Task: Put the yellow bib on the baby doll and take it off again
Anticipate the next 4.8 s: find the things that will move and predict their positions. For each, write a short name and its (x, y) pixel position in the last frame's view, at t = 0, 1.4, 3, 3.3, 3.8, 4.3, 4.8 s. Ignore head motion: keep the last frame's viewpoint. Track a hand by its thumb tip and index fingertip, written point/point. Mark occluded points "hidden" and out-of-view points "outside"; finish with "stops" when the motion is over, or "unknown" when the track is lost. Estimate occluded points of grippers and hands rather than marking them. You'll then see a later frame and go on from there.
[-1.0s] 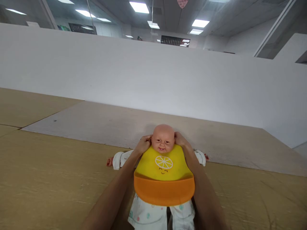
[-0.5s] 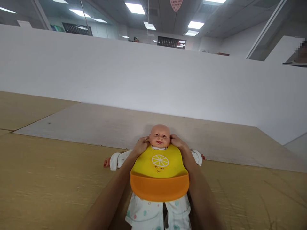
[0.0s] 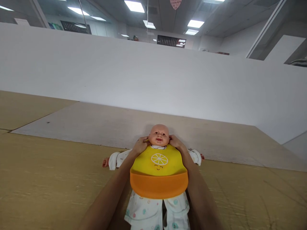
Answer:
baby doll in white pajamas: (159, 182) (159, 196) (159, 196) (157, 191) stops
left hand: (150, 143)/(153, 141) (134, 172)/(137, 165) (126, 177)/(133, 170) (129, 168)/(134, 162) (131, 172)/(136, 169) (132, 176)/(138, 173) (132, 177)/(136, 173)
right hand: (168, 141)/(164, 141) (189, 172)/(184, 167) (192, 192)/(188, 190) (186, 171)/(181, 165) (185, 171)/(180, 165) (184, 173)/(178, 167) (184, 174)/(179, 169)

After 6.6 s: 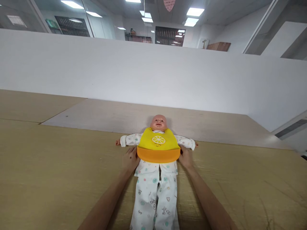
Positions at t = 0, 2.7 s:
left hand: (137, 153)/(140, 152) (155, 119)/(158, 121)
right hand: (177, 151)/(174, 148) (168, 117)/(160, 122)

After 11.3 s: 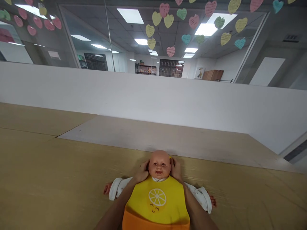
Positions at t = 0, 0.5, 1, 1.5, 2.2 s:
left hand: (149, 174)/(156, 164) (149, 174)/(155, 165) (149, 172)/(155, 165) (145, 163)/(147, 158) (159, 169)/(157, 166)

